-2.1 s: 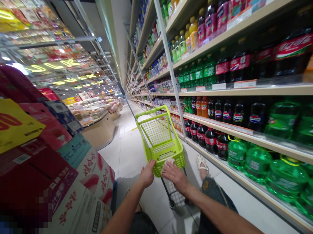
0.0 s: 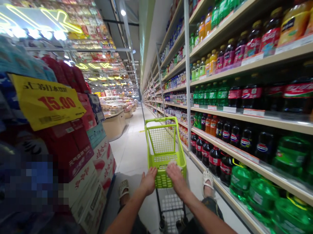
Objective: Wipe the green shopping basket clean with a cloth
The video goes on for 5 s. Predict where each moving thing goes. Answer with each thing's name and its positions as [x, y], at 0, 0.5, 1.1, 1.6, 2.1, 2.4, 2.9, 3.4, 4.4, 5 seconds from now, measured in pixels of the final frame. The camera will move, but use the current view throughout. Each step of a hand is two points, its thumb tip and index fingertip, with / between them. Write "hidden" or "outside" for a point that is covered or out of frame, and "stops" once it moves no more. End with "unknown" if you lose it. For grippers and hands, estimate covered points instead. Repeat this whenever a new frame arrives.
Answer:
green shopping cart basket: [165, 153] [166, 153] [165, 153] [165, 153] [166, 154] [165, 152] [164, 153] [163, 152] [156, 151] [147, 157]
small white cloth: [171, 166] [166, 165] [183, 161] [173, 165] [170, 166] [177, 164] [170, 166] [169, 164] [175, 166] [181, 158]
right hand: [173, 173]/[168, 169] [170, 174]/[164, 171] [180, 171]/[174, 165] [175, 173]/[168, 169] [175, 173]/[168, 168] [179, 174]/[171, 168] [173, 174]/[167, 170] [168, 174]/[163, 170] [180, 176]/[172, 169] [181, 161]/[176, 155]

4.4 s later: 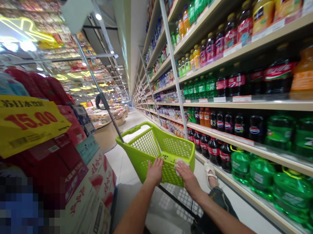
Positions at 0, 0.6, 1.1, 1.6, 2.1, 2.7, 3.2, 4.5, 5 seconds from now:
green shopping cart basket: [156, 153] [148, 161] [143, 165] [144, 165] [146, 167] [145, 167] [147, 165] [147, 164] [148, 162]
small white cloth: [179, 165] [183, 155] [180, 152] [180, 150] [163, 155] [142, 161] [146, 158] hidden [185, 165]
left hand: [158, 172]/[162, 159] [135, 170]/[141, 156] [133, 175]/[140, 159] [139, 175]/[144, 159] [114, 180]/[119, 163] [115, 177]/[121, 160] [130, 172]/[135, 159] [143, 173]/[147, 159] [160, 171]/[164, 159]
right hand: [185, 174]/[176, 168] [183, 158]/[177, 154] [178, 155]/[173, 152] [179, 153]/[172, 151] [164, 159]/[159, 156] [142, 162]/[138, 160] [150, 159]/[147, 158] unknown

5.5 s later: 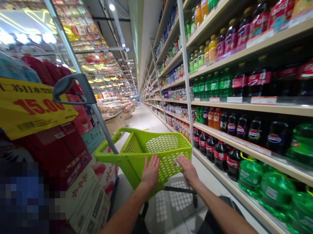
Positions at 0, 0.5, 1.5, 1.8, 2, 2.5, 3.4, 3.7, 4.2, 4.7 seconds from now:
small white cloth: [178, 161] [162, 155] [144, 152] [142, 175] [121, 160] [135, 158] [171, 163] [171, 148] [183, 147] [190, 154]
left hand: [156, 171]/[159, 158] [146, 175]/[150, 161] [130, 180]/[134, 165] [117, 184]/[122, 166] [106, 188]/[112, 168] [115, 183]/[118, 164] [154, 169]/[157, 154] [161, 165]/[163, 152] [172, 163]/[174, 150] [176, 165]/[178, 151]
right hand: [182, 165]/[175, 161] [168, 162]/[161, 157] [149, 161]/[142, 157] [144, 175]/[139, 172] [125, 170]/[119, 166] [138, 169]/[132, 166] [170, 167]/[165, 165] [174, 159]/[168, 155] [186, 157]/[180, 153] [192, 157]/[185, 154]

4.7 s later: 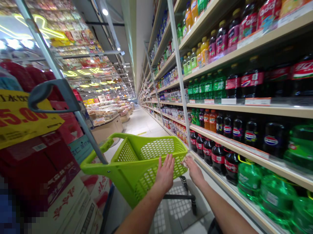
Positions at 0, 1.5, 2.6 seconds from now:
green shopping cart basket: [140, 166] [138, 169] [136, 171]
small white cloth: [186, 160] [143, 180] [94, 160]
left hand: [170, 174]/[173, 158] [121, 193]/[126, 175] [84, 183]/[89, 163]
right hand: [187, 164]/[181, 160] [146, 182]/[139, 179] [93, 175]/[91, 172]

